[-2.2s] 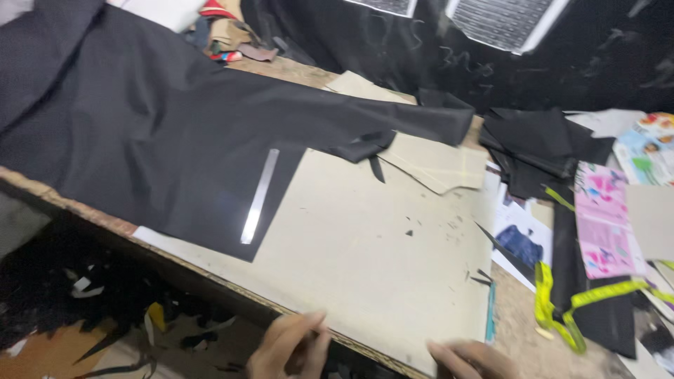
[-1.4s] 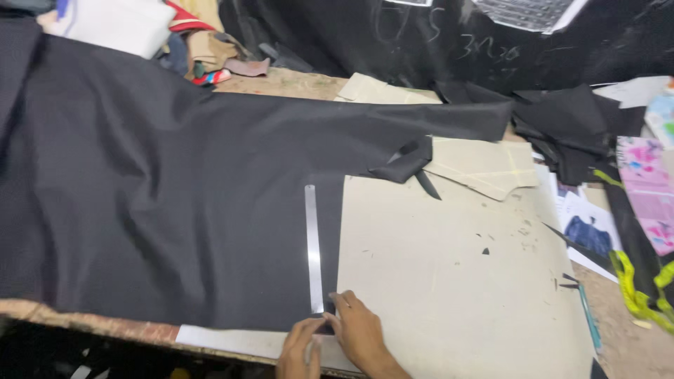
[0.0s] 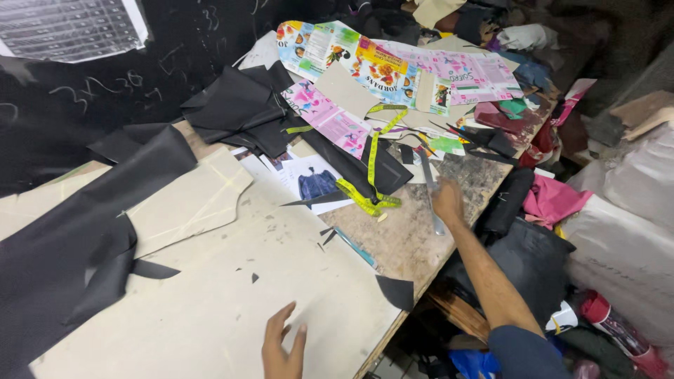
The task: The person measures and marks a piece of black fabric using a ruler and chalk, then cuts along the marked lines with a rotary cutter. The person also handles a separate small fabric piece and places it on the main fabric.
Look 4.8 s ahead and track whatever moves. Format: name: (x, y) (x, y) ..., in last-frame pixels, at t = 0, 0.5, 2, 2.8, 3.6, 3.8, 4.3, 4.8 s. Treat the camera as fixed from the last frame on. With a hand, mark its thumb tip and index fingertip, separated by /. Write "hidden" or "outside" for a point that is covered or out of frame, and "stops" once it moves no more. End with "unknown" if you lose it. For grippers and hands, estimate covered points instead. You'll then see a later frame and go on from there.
steel ruler: (431, 189) (434, 205) stops
chalk-marked black fabric piece: (353, 163) (359, 174) (201, 357) outside outside stops
left hand: (301, 324)/(291, 304) (344, 171)/(331, 175) outside outside outside outside outside/(130, 356) outside/(170, 357)
right hand: (433, 192)/(437, 178) (369, 214)/(367, 183) outside/(255, 365) (282, 371)/(273, 349) outside/(209, 371) outside/(201, 367) (239, 373)/(223, 350) (248, 370)/(231, 341)

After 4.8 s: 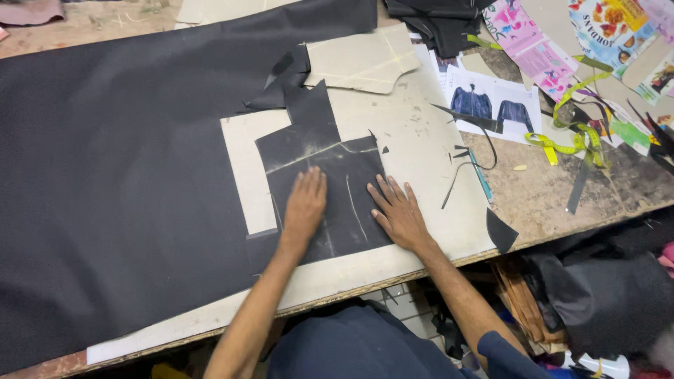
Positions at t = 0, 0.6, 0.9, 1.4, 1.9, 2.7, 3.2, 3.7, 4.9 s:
steel ruler: (579, 184) (579, 184) (579, 184) (582, 181) (609, 150) (351, 232) (343, 225) stops
yellow measuring tape: (571, 135) (571, 135) (571, 135) (571, 135) (585, 122) (472, 123) stops
left hand: (322, 192)/(323, 170) (323, 218)/(302, 193) (321, 220)/(300, 194) (315, 218)/(298, 195) (303, 215)/(298, 197) (288, 222)/(300, 201) (286, 230)/(298, 215) (286, 240)/(286, 230) (285, 240)/(290, 234)
right hand: (372, 212)/(370, 185) (392, 209)/(386, 187) (531, 188)/(552, 174) (564, 196)/(583, 203) (587, 180)/(595, 175) (406, 230)/(395, 223) (389, 217)/(380, 213) (398, 218)/(389, 208) (409, 216)/(401, 209)

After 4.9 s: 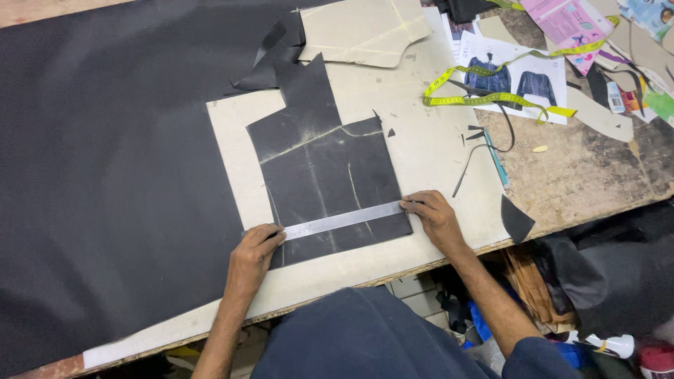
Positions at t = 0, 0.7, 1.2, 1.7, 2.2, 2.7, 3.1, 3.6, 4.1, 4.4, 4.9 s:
steel ruler: (343, 220) (353, 223) (353, 226) (352, 222) (356, 219) (356, 219) (352, 222) (354, 221) (354, 231) (354, 232) (356, 242)
pale yellow chalk: (539, 148) (539, 148) (539, 148) (539, 148) (541, 166) (310, 240) (384, 230) (398, 230) (393, 231) (386, 229) (388, 237)
left hand: (280, 243)/(285, 236) (292, 251)/(297, 234) (294, 250)/(300, 237) (311, 229)/(359, 216) (319, 219)/(363, 215) (316, 222)/(360, 217) (317, 223)/(362, 222) (319, 220)/(345, 217) (288, 261)/(302, 249) (287, 261)/(305, 252) (295, 267)/(303, 259)
right hand: (412, 210)/(403, 204) (413, 216)/(404, 209) (424, 219)/(407, 212) (510, 172)/(498, 153) (545, 169)/(541, 161) (328, 246)/(318, 242) (386, 234)/(386, 228) (400, 234)/(400, 225) (396, 235)/(394, 222) (393, 232)/(388, 220) (394, 240)/(390, 229)

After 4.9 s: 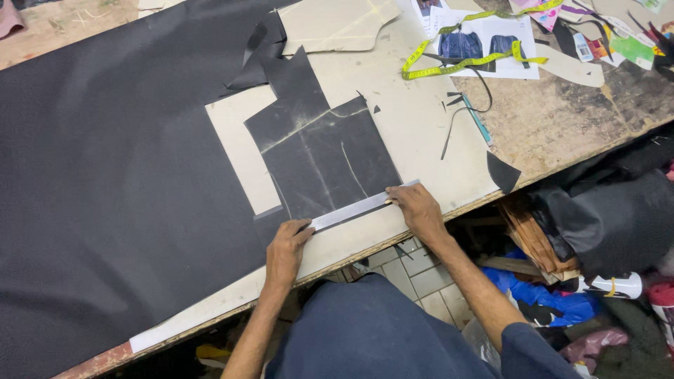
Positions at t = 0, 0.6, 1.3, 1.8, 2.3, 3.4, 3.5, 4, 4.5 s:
pale yellow chalk: (390, 200) hidden hidden hidden (482, 164) stops
teal cutter knife: (476, 119) (476, 119) (476, 119) (476, 119) (481, 119) (506, 192) (492, 195) (424, 209) (360, 221)
left hand: (307, 238)/(313, 229) (308, 226)/(324, 216) (343, 214)/(365, 207) (314, 224)/(369, 207) (336, 217)/(374, 206) (343, 214)/(370, 207) (350, 214)/(366, 208) (366, 207)/(344, 211) (345, 214)/(360, 207)
right hand: (395, 201)/(389, 191) (393, 200)/(387, 190) (313, 246)/(301, 240) (404, 211)/(390, 205) (487, 145)/(487, 137) (518, 201)/(509, 194) (466, 221)/(446, 207) (314, 239)/(307, 236) (327, 242)/(320, 237)

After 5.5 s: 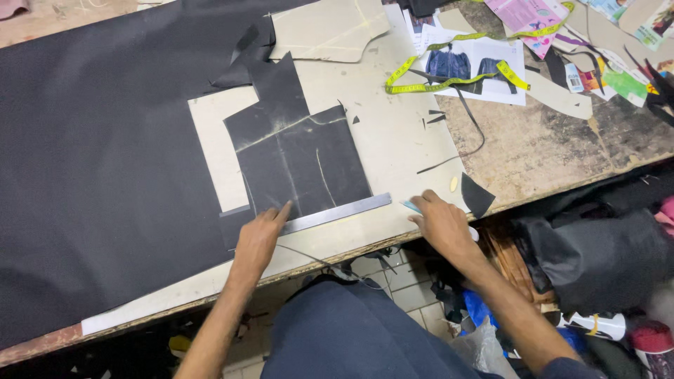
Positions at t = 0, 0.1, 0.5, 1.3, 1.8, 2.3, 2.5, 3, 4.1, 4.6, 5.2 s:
steel ruler: (329, 215) (332, 214) (328, 213) (316, 174) (314, 172) (322, 173) (326, 176) (319, 177) stops
pale yellow chalk: (454, 183) (454, 183) (454, 183) (454, 183) (454, 183) (460, 178) (462, 177) (288, 190) (356, 189) (272, 193) (328, 195)
teal cutter knife: (413, 207) (393, 204) (387, 191) (377, 157) (375, 160) (400, 166) stops
left hand: (274, 224)/(291, 202) (274, 232)/(281, 213) (275, 228)/(275, 218) (262, 195)/(266, 187) (262, 193)/(267, 185) (274, 188)/(275, 187) (284, 185)/(318, 175) (294, 176)/(321, 173) (311, 176)/(315, 174) (316, 174)/(311, 174) (290, 175)/(313, 164)
right hand: (410, 222)/(409, 211) (396, 209)/(390, 197) (390, 195)/(382, 188) (368, 162)/(374, 151) (368, 165)/(370, 151) (435, 171)/(446, 153) (459, 180)/(466, 172) (302, 191)/(290, 187) (359, 190)/(355, 183) (270, 197)/(270, 187) (330, 203)/(329, 190)

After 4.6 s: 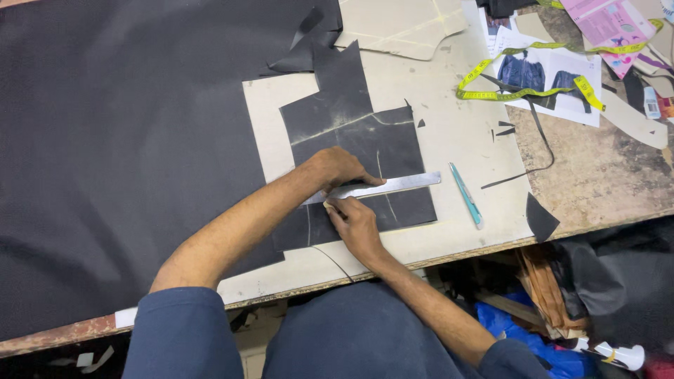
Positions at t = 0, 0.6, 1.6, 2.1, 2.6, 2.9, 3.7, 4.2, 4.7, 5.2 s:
steel ruler: (372, 188) (378, 190) (350, 149) stops
pale yellow chalk: (327, 204) (390, 214) (384, 191) (369, 191) (369, 192) (372, 185) (383, 180) (462, 192) stops
teal cutter knife: (465, 195) (465, 195) (465, 195) (465, 195) (465, 195) (465, 195) (465, 195) (465, 195) (465, 195) (476, 175)
left hand: (376, 190)/(365, 185) (346, 186)/(371, 177) (366, 234)/(375, 213) (367, 233)/(380, 209) (365, 233)/(379, 211) (366, 233)/(380, 212) (367, 234)/(381, 214) (367, 231)/(381, 210) (369, 231)/(380, 210) (383, 226)/(382, 214)
right hand: (329, 210)/(329, 200) (394, 226)/(395, 211) (396, 194)/(386, 187) (384, 189)/(371, 188) (386, 189)/(370, 188) (389, 179)/(373, 179) (392, 189)/(388, 179) (463, 194)/(467, 186) (461, 196)/(465, 185) (477, 189)/(481, 179)

